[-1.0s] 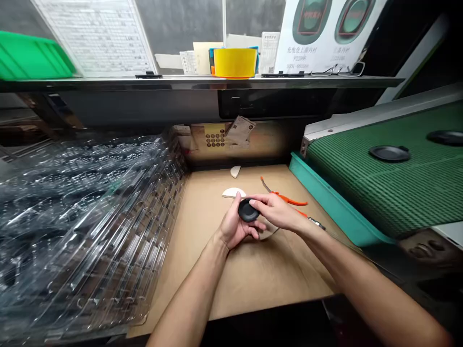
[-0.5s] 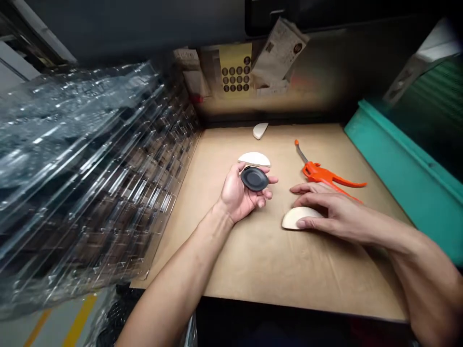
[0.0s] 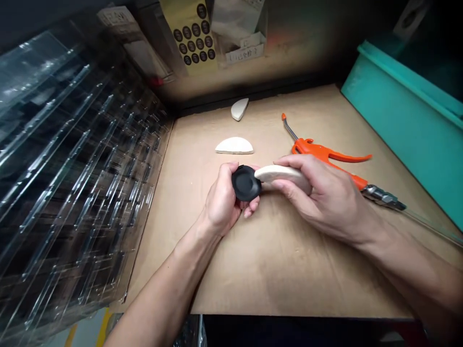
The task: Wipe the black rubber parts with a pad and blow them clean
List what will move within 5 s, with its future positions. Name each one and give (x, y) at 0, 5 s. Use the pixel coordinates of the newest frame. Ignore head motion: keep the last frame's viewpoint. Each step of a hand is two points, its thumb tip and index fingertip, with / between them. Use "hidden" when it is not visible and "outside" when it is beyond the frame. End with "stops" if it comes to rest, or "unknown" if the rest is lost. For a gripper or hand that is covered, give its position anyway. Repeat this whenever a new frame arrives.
white half-moon pad: (282, 176) (310, 199)
orange air blow gun: (318, 155) (308, 153)
right hand: (277, 185)/(274, 169) (302, 170)/(312, 154)

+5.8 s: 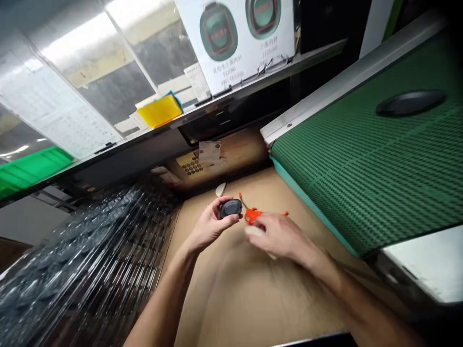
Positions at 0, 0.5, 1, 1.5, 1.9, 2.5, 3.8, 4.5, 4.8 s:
black oval rubber part: (230, 208) (234, 227) (235, 240) (235, 238) (235, 238) (236, 239) (239, 242) (231, 230) (225, 227)
white half-moon pad: (259, 237) (248, 228) (241, 235) (242, 245) (240, 246) (247, 245) (247, 245) (257, 227) (251, 246)
left hand: (243, 217)/(235, 200) (231, 229)/(238, 221) (230, 226)/(235, 238) (230, 225)/(240, 235) (230, 225)/(237, 237) (231, 225)/(239, 236) (233, 225)/(240, 240) (217, 221)/(234, 223) (209, 219)/(226, 221)
right hand: (252, 234)/(260, 237) (238, 229)/(237, 223) (235, 236)/(232, 228) (233, 246)/(228, 240) (231, 246)/(226, 241) (235, 246)/(228, 240) (238, 245)/(231, 242) (246, 230)/(244, 222) (239, 241)/(238, 236)

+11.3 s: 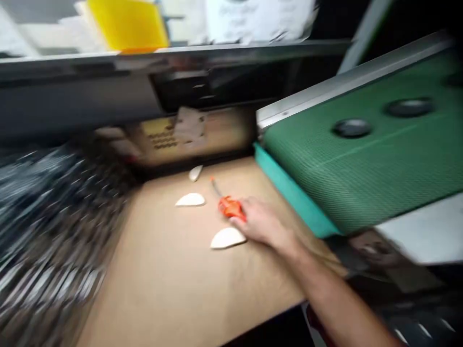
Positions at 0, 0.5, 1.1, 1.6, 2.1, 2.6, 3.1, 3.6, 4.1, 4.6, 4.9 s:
black oval rubber part: (352, 127) (352, 127) (284, 145) (218, 223) (213, 221) (206, 230) stops
white half-moon pad: (229, 238) (229, 238) (227, 231) (238, 207) (230, 216) (225, 229) (222, 229) (221, 230) (215, 236) (215, 238) (224, 231)
orange air blow gun: (233, 208) (243, 206) (258, 203) stops

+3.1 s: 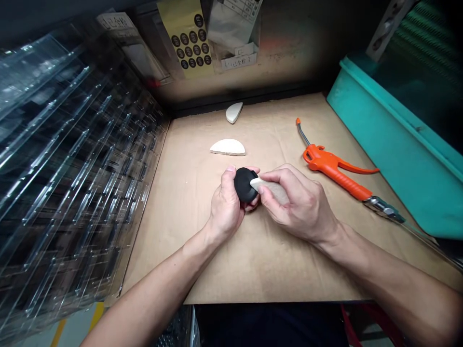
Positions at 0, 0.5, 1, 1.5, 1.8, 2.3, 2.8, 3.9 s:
black oval rubber part: (246, 185) (248, 187) (250, 187) (249, 187) (248, 187) (250, 188) (235, 177) (252, 192)
white half-moon pad: (271, 190) (269, 190) (265, 198) (265, 201) (274, 193) (275, 198) (275, 184) (274, 183)
left hand: (233, 158)/(258, 173) (238, 160)/(257, 186) (230, 165)/(254, 191) unknown
right hand: (263, 191)/(259, 184) (263, 186)/(260, 177) (255, 196)/(252, 190) (254, 203)/(250, 197) (264, 190)/(261, 185) (262, 196)/(257, 191) (266, 181)/(264, 174) (269, 182)/(264, 171)

